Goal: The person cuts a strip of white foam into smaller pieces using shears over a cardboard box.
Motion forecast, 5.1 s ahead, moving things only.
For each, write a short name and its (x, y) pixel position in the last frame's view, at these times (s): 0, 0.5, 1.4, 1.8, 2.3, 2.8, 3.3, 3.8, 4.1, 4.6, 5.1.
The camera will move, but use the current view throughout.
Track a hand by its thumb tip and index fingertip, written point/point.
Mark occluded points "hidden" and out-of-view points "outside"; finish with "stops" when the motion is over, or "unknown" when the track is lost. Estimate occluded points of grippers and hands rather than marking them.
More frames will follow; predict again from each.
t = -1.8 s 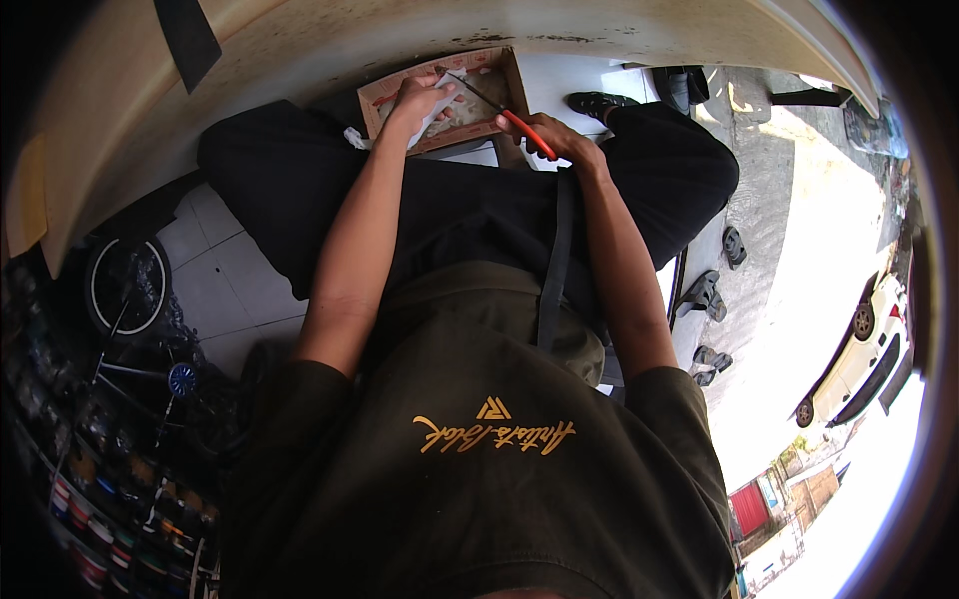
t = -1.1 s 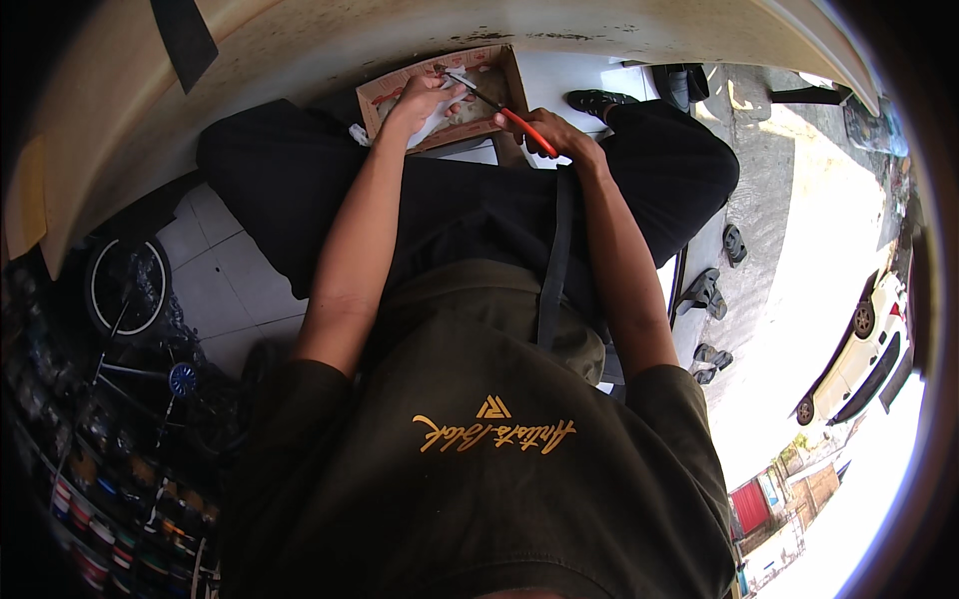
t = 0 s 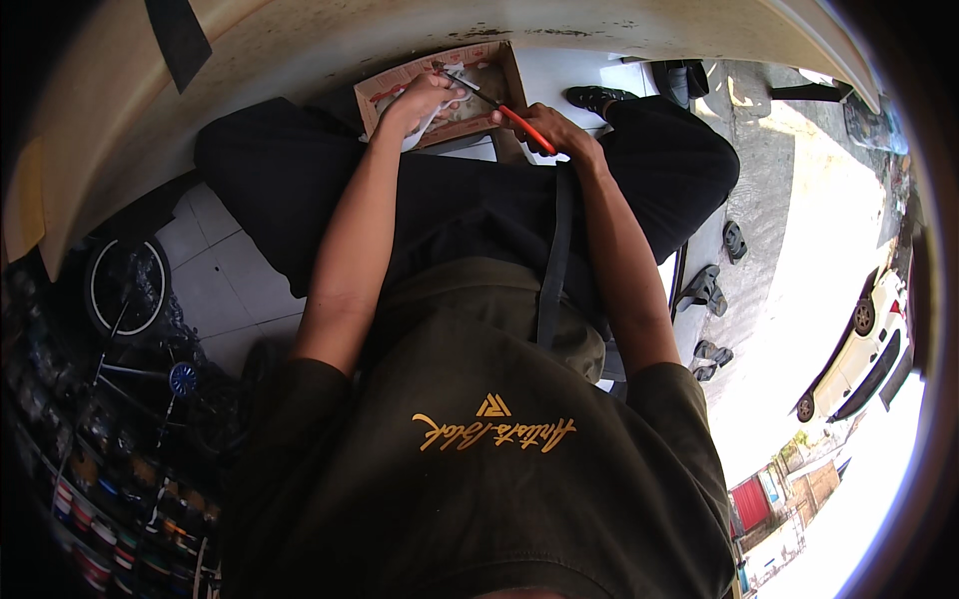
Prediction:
left hand: (465, 95)/(462, 99) (472, 98)/(466, 102) (449, 82)/(450, 83) (456, 83)/(454, 84) (454, 86)/(454, 89) (449, 80)/(448, 79) (458, 84)/(455, 86) stops
right hand: (493, 121)/(512, 135) (492, 113)/(529, 145) (500, 116)/(525, 146) (497, 119)/(534, 143) (503, 114)/(528, 144) (500, 119)/(530, 148) (499, 120)/(533, 146) (501, 130)/(529, 142) stops

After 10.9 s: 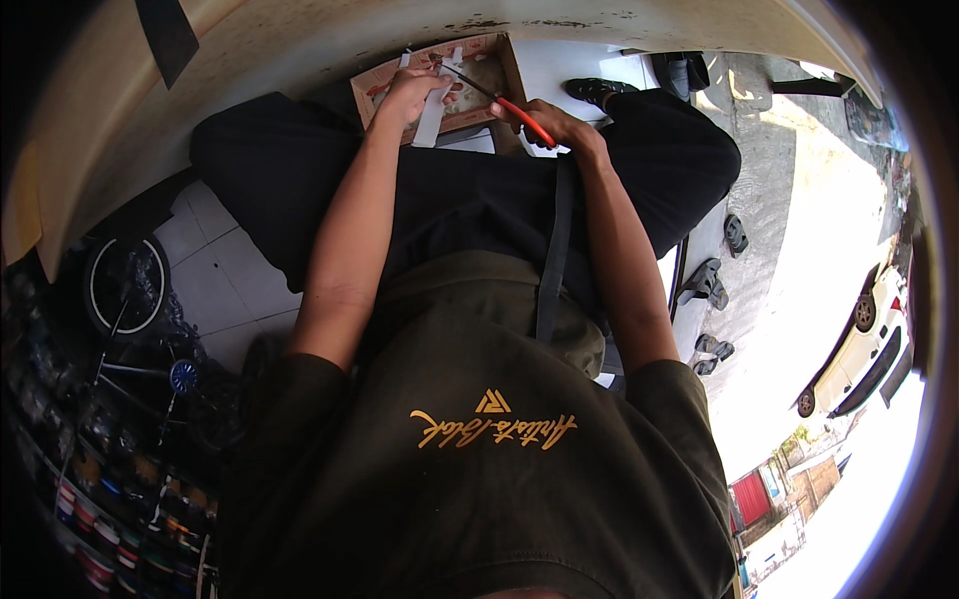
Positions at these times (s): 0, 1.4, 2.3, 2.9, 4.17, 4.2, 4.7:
right hand: (493, 110)/(512, 134) (496, 114)/(513, 137) (498, 104)/(524, 140) (497, 109)/(535, 134) (496, 112)/(521, 130) (496, 111)/(523, 132) (497, 109)/(526, 140)

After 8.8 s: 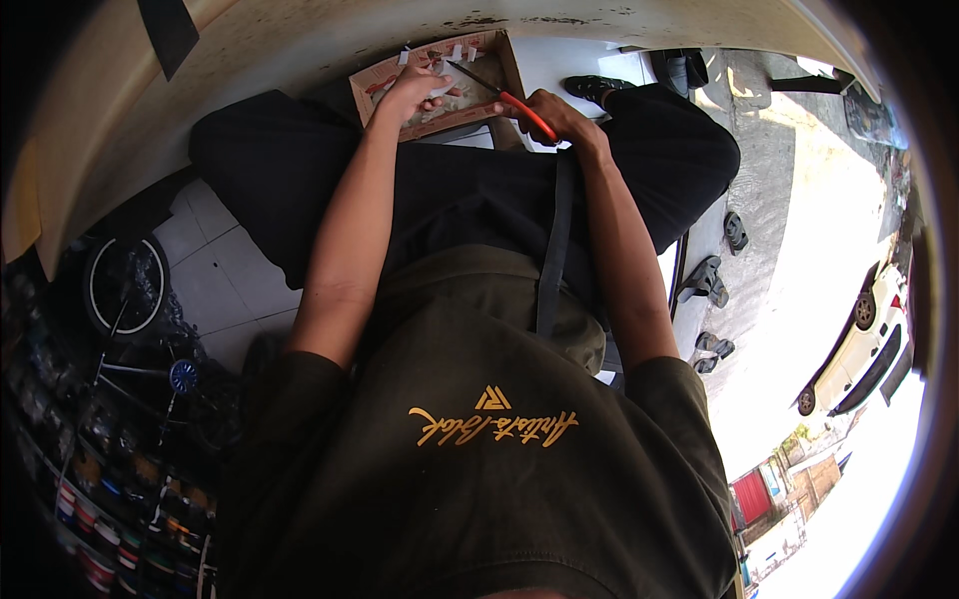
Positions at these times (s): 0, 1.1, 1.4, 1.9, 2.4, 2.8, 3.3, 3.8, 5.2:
left hand: (453, 78)/(452, 85) (448, 73)/(449, 80) (448, 71)/(451, 77) (451, 75)/(450, 79) (444, 76)/(446, 77) (447, 71)/(443, 70) stops
right hand: (497, 109)/(526, 132) (498, 109)/(524, 137) (498, 104)/(523, 138) (491, 111)/(510, 128) (497, 104)/(523, 134) (491, 109)/(511, 132) (494, 112)/(510, 129) (491, 110)/(504, 127) (490, 111)/(512, 129)

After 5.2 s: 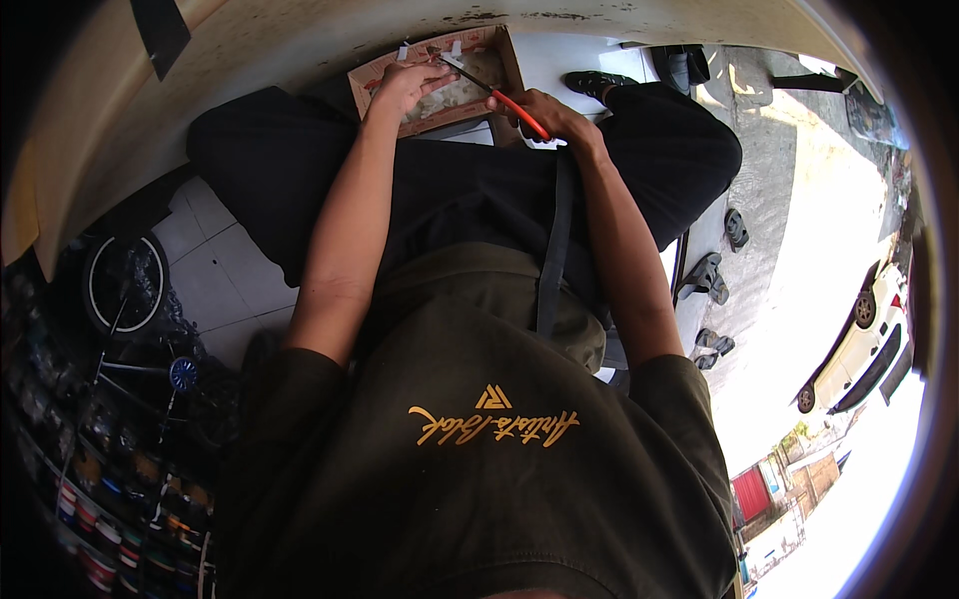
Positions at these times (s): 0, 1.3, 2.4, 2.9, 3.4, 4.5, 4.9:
orange-handled shears: (496, 93) (495, 89) (495, 89) (508, 95) stops
left hand: (443, 68)/(442, 65) (444, 59)/(444, 59) (453, 67)/(454, 69) (430, 93)/(430, 90) (422, 102)/(413, 83) (414, 71)/(417, 56) (418, 116)/(425, 112)
right hand: (489, 107)/(512, 125) (487, 96)/(498, 121) (493, 109)/(492, 106) (497, 101)/(533, 130) (503, 104)/(541, 129) (502, 108)/(536, 130) (502, 103)/(544, 132)

